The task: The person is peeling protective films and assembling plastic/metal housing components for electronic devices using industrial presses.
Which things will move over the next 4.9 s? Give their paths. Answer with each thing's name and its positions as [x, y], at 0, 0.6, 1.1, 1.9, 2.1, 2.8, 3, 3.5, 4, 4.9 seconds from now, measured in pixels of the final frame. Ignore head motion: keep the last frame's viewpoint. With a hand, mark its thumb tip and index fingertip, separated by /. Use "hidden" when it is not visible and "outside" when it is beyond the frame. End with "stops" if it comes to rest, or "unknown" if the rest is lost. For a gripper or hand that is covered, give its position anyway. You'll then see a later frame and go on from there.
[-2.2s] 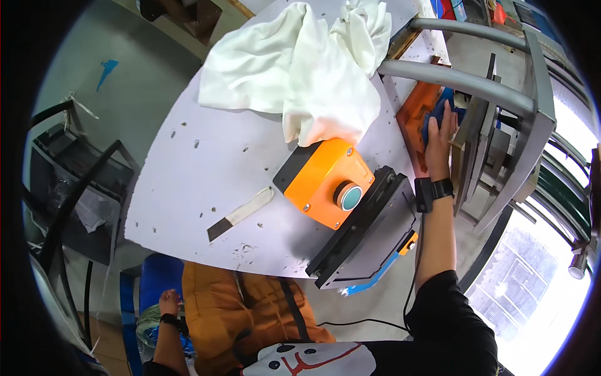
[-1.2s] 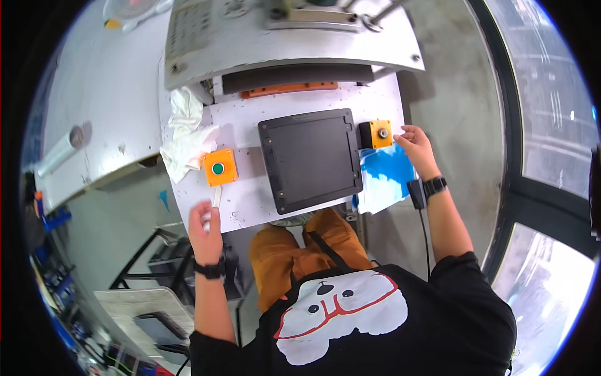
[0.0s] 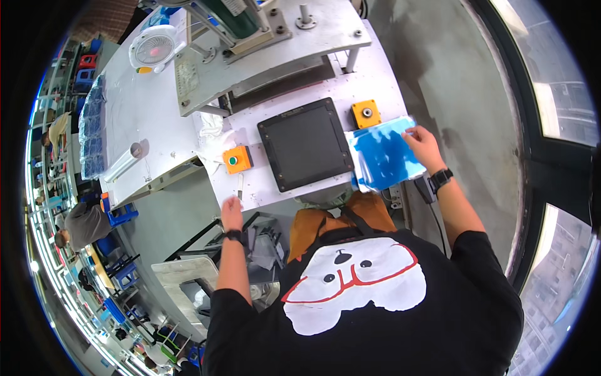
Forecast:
blue film sheet: hidden [384, 153] [385, 147] [387, 148] [387, 148] [349, 138] [324, 147] [229, 169] [216, 212] [245, 243]
left hand: [241, 196]/[239, 196] [291, 210]/[289, 209] [407, 186]/[404, 171] [409, 177]/[408, 166] [408, 175]/[408, 166] [320, 135]/[319, 137] [275, 153]/[273, 153] [192, 188]/[195, 186] [186, 227]/[189, 225] [261, 262]/[254, 258]
right hand: [406, 139]/[410, 136] [424, 158]/[424, 158] [417, 160]/[419, 165] [423, 159]/[416, 162] [425, 161]/[414, 158] [415, 165]/[416, 160] [412, 165]/[416, 157] [418, 162]/[422, 151] [421, 156]/[427, 147] [262, 245]/[255, 244]

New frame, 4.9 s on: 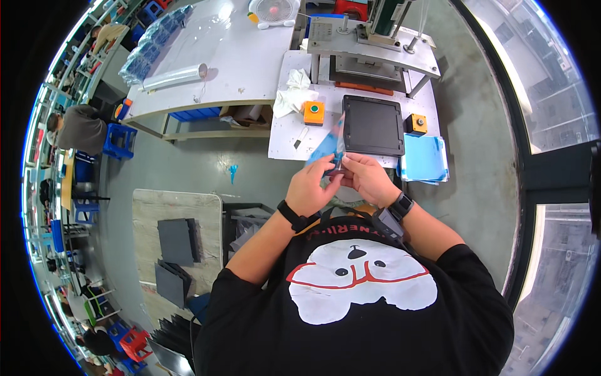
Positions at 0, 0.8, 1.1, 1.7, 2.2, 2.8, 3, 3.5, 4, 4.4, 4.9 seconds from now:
blue film sheet: [329, 150] [325, 168] [313, 177] [369, 145] [394, 119] [371, 126] stops
clear backing film: hidden [359, 185] [343, 212] hidden hidden hidden hidden hidden hidden hidden hidden
left hand: [335, 175]/[332, 167] [290, 155]/[293, 158] [280, 164]/[282, 166] [346, 132]/[352, 132] [350, 133]/[354, 132] [341, 145]/[338, 148] [346, 144]/[343, 146] [343, 146]/[336, 148] [344, 143]/[342, 140] [345, 144]/[345, 143] [305, 200]/[302, 200]
right hand: [344, 158]/[334, 158] [376, 195]/[375, 200] [370, 211]/[370, 215] [376, 171]/[355, 169] [421, 119]/[412, 119] [392, 113]/[391, 116] [397, 111]/[395, 113] [393, 114]/[395, 116] [400, 115]/[400, 113] [399, 117]/[398, 117] [400, 147]/[401, 146]

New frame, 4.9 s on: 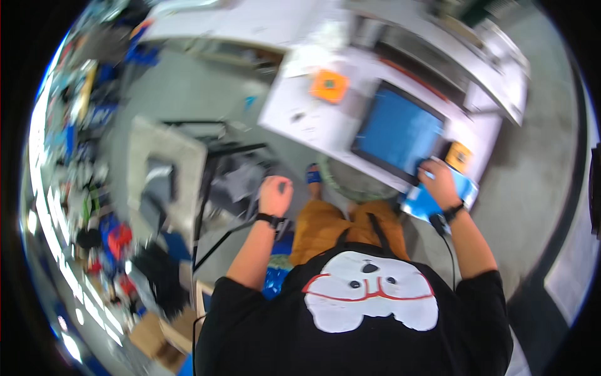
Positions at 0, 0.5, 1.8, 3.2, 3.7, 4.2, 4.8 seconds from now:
dark gray square panel: [159, 180] [157, 177] [228, 119] [406, 147] [402, 133] stops
left hand: [288, 183]/[286, 181] [181, 186]/[171, 182] [204, 135]/[203, 131] [367, 149]/[368, 146] [367, 135]/[367, 132] stops
right hand: [424, 173]/[425, 172] [425, 173]/[428, 174] [305, 137]/[319, 115] [430, 138]/[433, 130] [428, 124]/[433, 114] [425, 164]/[429, 156] [424, 167]/[425, 164]

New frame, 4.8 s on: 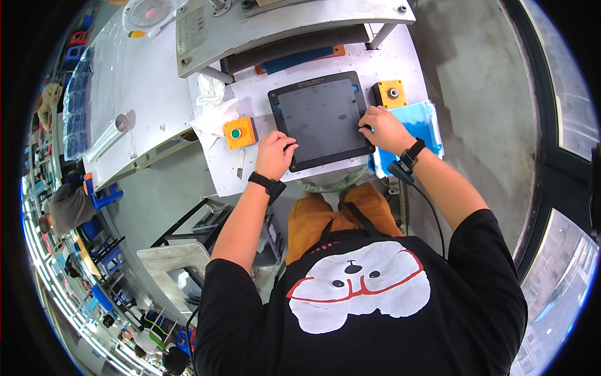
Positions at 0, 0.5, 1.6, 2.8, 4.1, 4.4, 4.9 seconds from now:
dark panel with blue film: [297, 59] [297, 59] [297, 59] [275, 73] [245, 317] [244, 299] [237, 316]
left hand: [295, 146]/[293, 143] [310, 147]/[317, 110] [329, 171]/[332, 144] [268, 220]/[267, 215] [254, 313]/[256, 303] [249, 290]/[263, 287] [243, 297]/[253, 296]
right hand: [365, 130]/[364, 127] [350, 132]/[337, 97] [346, 156]/[336, 134] [306, 117]/[312, 76] [337, 205]/[338, 200] [339, 197]/[342, 190] [357, 142]/[359, 128]

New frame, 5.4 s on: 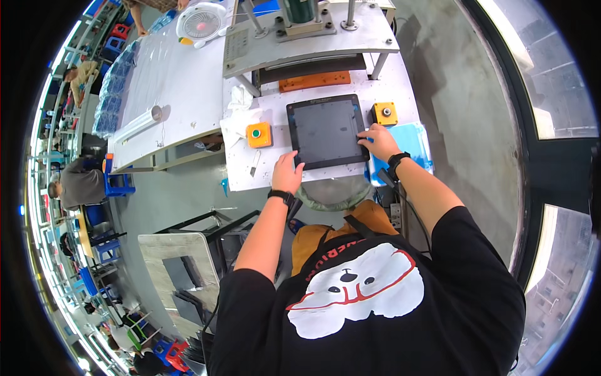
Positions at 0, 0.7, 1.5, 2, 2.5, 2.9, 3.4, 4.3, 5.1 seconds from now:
blue film sheet: hidden [334, 134] [325, 122] [319, 85] [322, 74] [310, 59] [305, 62] [320, 56] hidden
dark gray square panel: [327, 131] [334, 125] [318, 117] [313, 85] [319, 74] [310, 59] [303, 63] [322, 55] hidden
left hand: [300, 165]/[295, 155] [288, 150]/[293, 143] [298, 137]/[306, 136] [282, 247]/[283, 248] [310, 275]/[313, 277] [314, 271]/[317, 273] [303, 264]/[305, 266] [306, 286]/[309, 289] [258, 173]/[255, 170]
right hand: [362, 143]/[361, 136] [375, 111]/[369, 113] [338, 139]/[319, 126] [330, 90]/[314, 79] [339, 78]/[319, 67] [326, 74]/[313, 60] [319, 82]/[314, 63] [317, 58]/[313, 44] [384, 105]/[388, 95]

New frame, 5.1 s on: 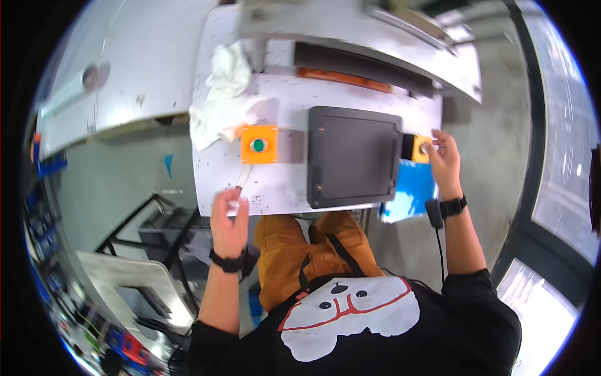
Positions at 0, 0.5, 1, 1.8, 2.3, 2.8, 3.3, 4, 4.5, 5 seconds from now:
dark panel with blue film: hidden hidden hidden [192, 348] [192, 348] [193, 350] [189, 339] [189, 356] outside outside
left hand: [244, 202]/[236, 194] [241, 141]/[227, 141] [235, 139]/[220, 141] [269, 300]/[267, 303] [181, 301]/[181, 300] [192, 323]/[188, 330] [207, 331]/[195, 334] [192, 370]/[187, 368] outside [283, 369]/[285, 367]
right hand: [425, 144]/[431, 132] [414, 144]/[418, 138] [409, 143]/[416, 136] [342, 251]/[336, 243] [267, 253]/[264, 242] [343, 218]/[345, 219] [264, 252]/[267, 239] [212, 334]/[207, 329] [191, 351]/[194, 342] [231, 369]/[240, 369]

